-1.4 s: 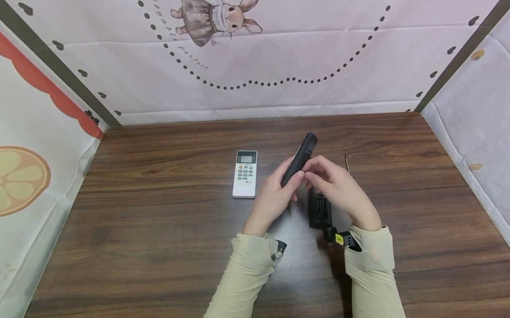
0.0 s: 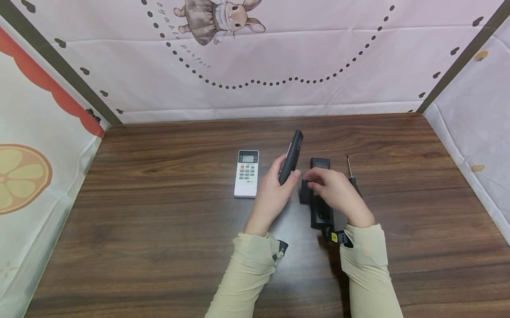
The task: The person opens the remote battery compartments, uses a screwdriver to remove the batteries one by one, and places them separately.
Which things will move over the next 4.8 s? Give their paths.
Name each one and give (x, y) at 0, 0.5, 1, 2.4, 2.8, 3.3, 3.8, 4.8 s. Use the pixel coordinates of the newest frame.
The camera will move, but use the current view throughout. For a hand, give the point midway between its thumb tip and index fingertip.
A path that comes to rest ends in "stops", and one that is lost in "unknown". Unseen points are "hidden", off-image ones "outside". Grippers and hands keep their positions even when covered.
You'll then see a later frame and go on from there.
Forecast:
black and yellow screwdriver: (352, 180) (352, 180) (352, 180) (352, 180) (352, 180) (353, 182) (356, 182) (337, 169)
right hand: (295, 180) (296, 186) (293, 186) (326, 174) (324, 178) (337, 177) (343, 181) (325, 174)

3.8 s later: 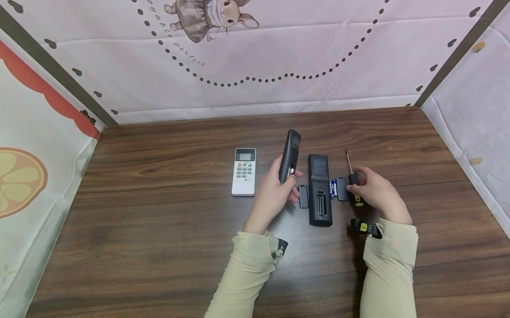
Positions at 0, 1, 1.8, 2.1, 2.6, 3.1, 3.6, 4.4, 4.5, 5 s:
small black remote: (289, 159) (285, 159) (278, 156) (277, 156) (277, 156) (279, 158) (286, 159) (286, 160) (285, 160) (277, 157)
black and yellow screwdriver: (353, 178) (333, 165) (326, 169) (324, 168) (323, 168) (324, 172) (332, 175) (333, 175) (333, 175) (331, 165)
left hand: (282, 165) (272, 154) (270, 153) (269, 153) (270, 154) (274, 160) (281, 164) (281, 164) (280, 164) (271, 158)
right hand: (341, 177) (321, 171) (316, 172) (314, 172) (314, 172) (315, 175) (323, 178) (324, 178) (324, 178) (320, 168)

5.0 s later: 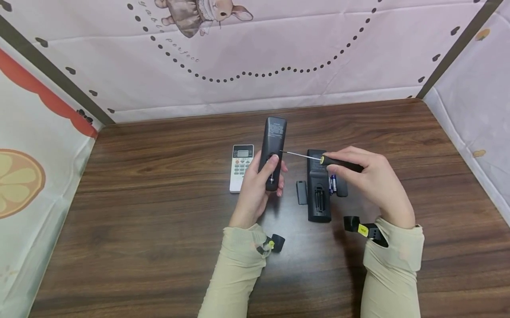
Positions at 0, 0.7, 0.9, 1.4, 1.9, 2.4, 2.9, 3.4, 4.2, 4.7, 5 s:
small black remote: (273, 154) (264, 151) (262, 151) (260, 150) (246, 148) (238, 150) (236, 151) (242, 152) (285, 163) (299, 161) (299, 160)
black and yellow screwdriver: (327, 161) (308, 177) (306, 177) (302, 177) (292, 181) (283, 181) (283, 178) (298, 178) (337, 154) (343, 153) (346, 152)
blue battery: hidden (261, 168) (260, 167) (260, 162) (250, 160) (242, 159) (239, 158) (244, 159) hidden hidden hidden
blue battery: hidden (267, 164) (266, 164) (265, 161) (255, 158) (247, 157) (244, 156) (249, 157) hidden hidden hidden
left hand: (267, 154) (255, 149) (255, 150) (256, 151) (244, 148) (235, 148) (231, 148) (240, 150) (275, 168) (284, 168) (285, 166)
right hand: (316, 164) (298, 178) (297, 177) (292, 178) (280, 182) (270, 182) (269, 181) (283, 179) (323, 154) (328, 153) (331, 152)

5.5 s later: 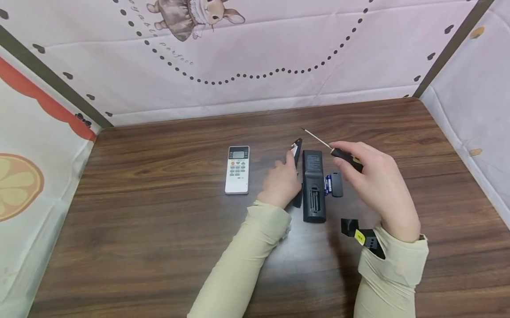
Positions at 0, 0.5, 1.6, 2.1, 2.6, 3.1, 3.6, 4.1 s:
small black remote: (296, 157) (295, 158) (262, 162) (269, 173) (266, 181) (267, 183) stops
black and yellow screwdriver: (336, 153) (338, 155) (320, 150) (329, 149) (340, 161) (339, 173) (339, 177) (337, 179)
left hand: (281, 166) (281, 165) (264, 169) (267, 178) stops
right hand: (322, 152) (321, 153) (319, 153) (327, 151) (336, 157) (335, 169) (335, 174) (332, 176)

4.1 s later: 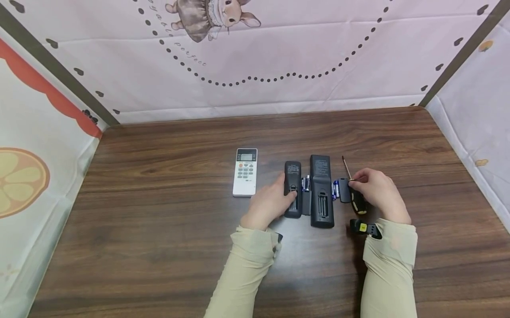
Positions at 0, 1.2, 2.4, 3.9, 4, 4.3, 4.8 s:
white remote: (245, 172) (247, 166) (265, 170) (269, 154) (268, 153) (273, 155) (275, 157)
left hand: (279, 180) (258, 165) (253, 171) (261, 157) (261, 156) (266, 158) (268, 159)
right hand: (341, 181) (330, 163) (324, 159) (263, 171) (262, 174) (263, 176) (266, 179)

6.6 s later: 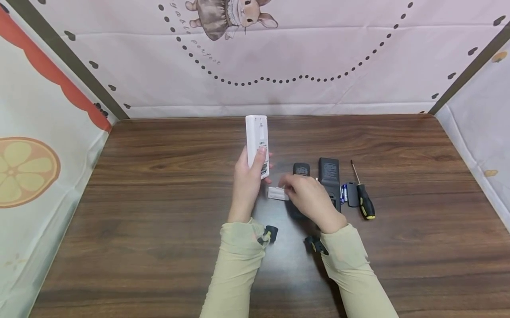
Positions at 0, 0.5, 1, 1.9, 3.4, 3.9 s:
black and yellow screwdriver: (361, 189) (361, 189) (361, 189) (361, 189) (331, 176) (321, 183)
left hand: (253, 146) (256, 147) (257, 148) (259, 150) (260, 149) (264, 152)
right hand: (273, 187) (274, 189) (277, 186) (349, 182) (312, 175) (305, 180)

